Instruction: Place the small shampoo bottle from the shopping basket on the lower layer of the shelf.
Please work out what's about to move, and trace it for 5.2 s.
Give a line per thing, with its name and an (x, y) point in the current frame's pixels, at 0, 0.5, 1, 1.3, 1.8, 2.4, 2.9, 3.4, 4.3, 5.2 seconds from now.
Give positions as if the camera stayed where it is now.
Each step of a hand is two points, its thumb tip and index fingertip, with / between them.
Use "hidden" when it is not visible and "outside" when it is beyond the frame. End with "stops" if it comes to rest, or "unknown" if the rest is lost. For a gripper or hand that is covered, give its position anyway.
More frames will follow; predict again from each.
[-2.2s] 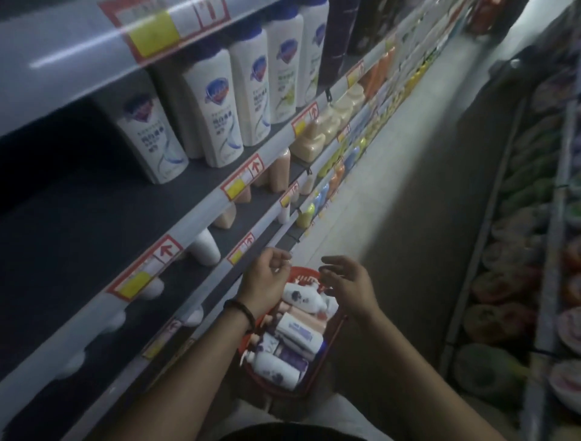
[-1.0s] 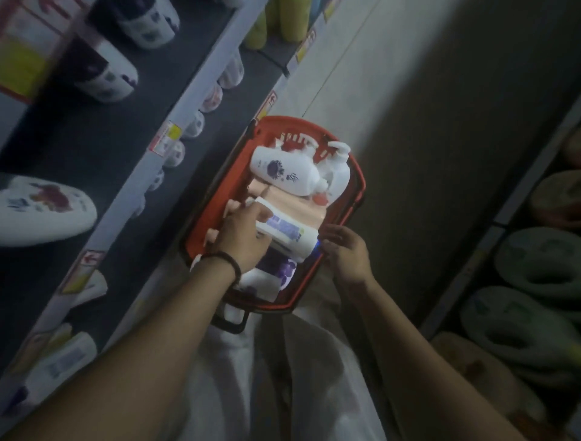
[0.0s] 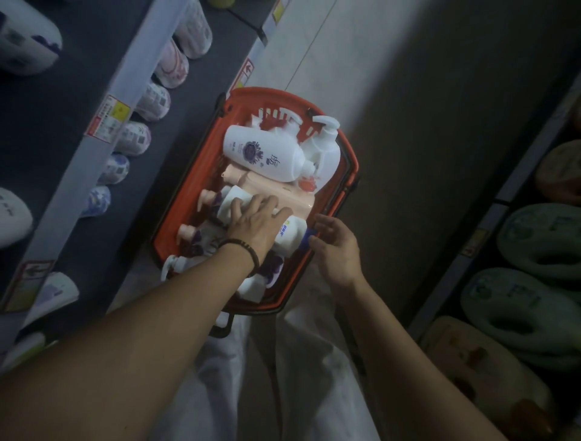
small white shampoo bottle with blue cap: (267, 221) (273, 204) (269, 170) (227, 161) hidden hidden hidden hidden hidden hidden
left hand: (260, 235)/(287, 211) (255, 225)/(276, 184) (263, 194)/(264, 140) (222, 179)/(219, 117) unknown
right hand: (314, 241)/(315, 219) (296, 243)/(309, 205) (268, 207)/(284, 165) (252, 198)/(262, 141) unknown

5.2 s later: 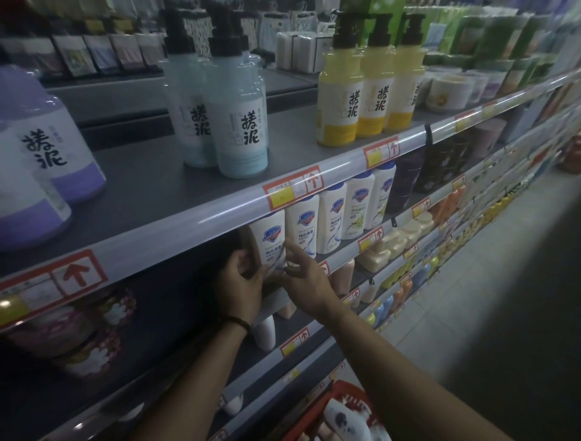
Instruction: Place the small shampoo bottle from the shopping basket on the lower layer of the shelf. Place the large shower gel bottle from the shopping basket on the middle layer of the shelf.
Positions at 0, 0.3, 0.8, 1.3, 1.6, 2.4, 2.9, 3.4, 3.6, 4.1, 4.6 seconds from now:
left hand: (268, 269)/(256, 251) (270, 272)/(254, 253) (274, 276)/(254, 250) (265, 277)/(252, 258) (273, 297)/(272, 286) (283, 382)/(287, 374) (265, 435)/(269, 435) outside outside outside outside
right hand: (274, 272)/(276, 242) (273, 274)/(278, 243) (270, 273)/(276, 241) (283, 276)/(287, 260) (302, 296)/(300, 285) (304, 362)/(300, 356) (305, 409)/(303, 412) (303, 437)/(300, 438) outside outside outside

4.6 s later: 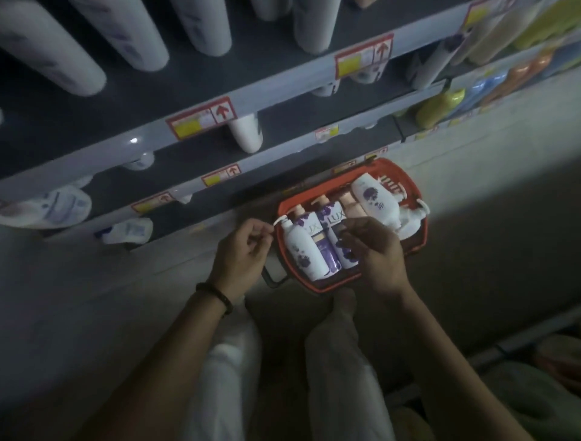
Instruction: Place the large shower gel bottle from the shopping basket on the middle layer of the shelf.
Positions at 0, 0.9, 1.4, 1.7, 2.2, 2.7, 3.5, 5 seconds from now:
left hand: (269, 237)/(271, 231) (290, 212)/(299, 208) (293, 213)/(301, 211) (289, 218)/(296, 215) (279, 242)/(284, 232) (268, 257)/(272, 249) (168, 254)/(170, 251) outside
right hand: (348, 237)/(347, 234) (309, 223)/(309, 214) (301, 227)/(301, 221) (305, 229)/(306, 224) (297, 246)/(307, 231) (287, 244)/(298, 227) (256, 233)/(253, 234) outside

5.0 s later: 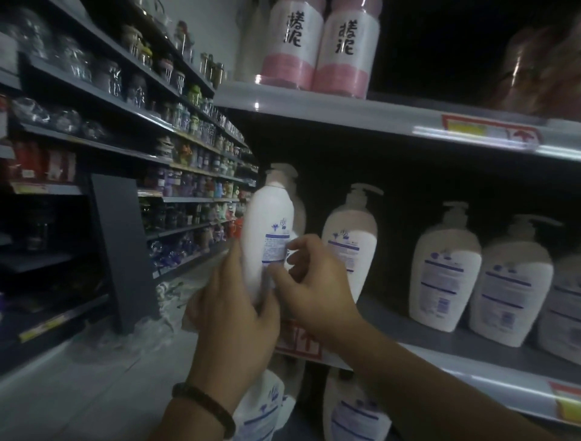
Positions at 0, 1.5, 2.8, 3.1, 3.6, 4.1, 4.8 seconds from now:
large white pump bottle with purple flower: (349, 247) (349, 247) (347, 250) (348, 246) (340, 245) (339, 245) (329, 245)
left hand: (276, 275)/(237, 235) (269, 288)/(241, 235) (357, 309)/(351, 267) (357, 304)/(341, 251) (364, 303)/(332, 251) (366, 305)/(350, 265) (353, 302)/(320, 252)
right hand: (272, 263)/(288, 249) (263, 267)/(271, 258) (341, 261)/(379, 241) (331, 279)/(349, 265) (351, 277)/(350, 271) (337, 282)/(337, 261) (318, 281)/(330, 272)

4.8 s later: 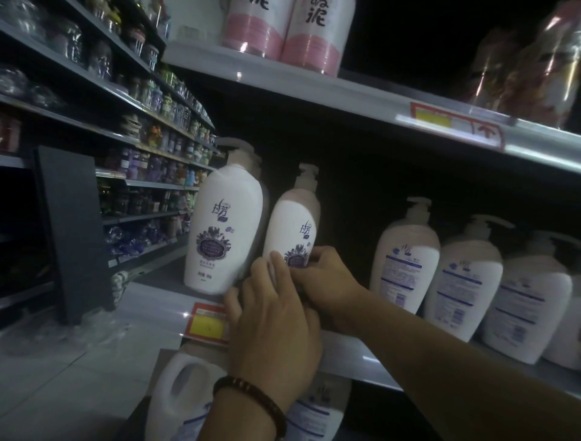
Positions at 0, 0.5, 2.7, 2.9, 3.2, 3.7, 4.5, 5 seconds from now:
large white pump bottle with purple flower: (292, 235) (294, 234) (273, 231) stops
left hand: (309, 294)/(278, 240) (307, 300)/(286, 265) unknown

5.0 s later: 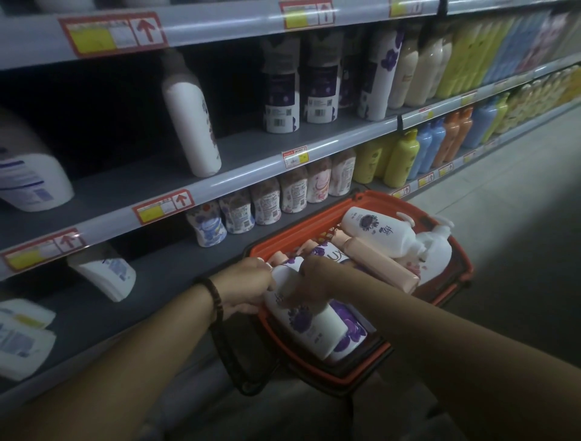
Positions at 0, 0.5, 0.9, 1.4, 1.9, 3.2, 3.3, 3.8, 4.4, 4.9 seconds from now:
large white pump bottle with purple flower: (304, 311) (292, 288) (259, 259) (184, 240) (29, 199) hidden hidden hidden outside outside
left hand: (271, 286)/(279, 278) (272, 269)/(270, 248) (263, 266)/(260, 254) (198, 250)/(190, 226) (87, 216)/(72, 191) outside outside outside outside outside
right hand: (279, 301)/(304, 284) (283, 274)/(300, 265) (258, 248)/(272, 245) (197, 228)/(209, 222) (104, 215)/(103, 155) outside outside outside outside outside

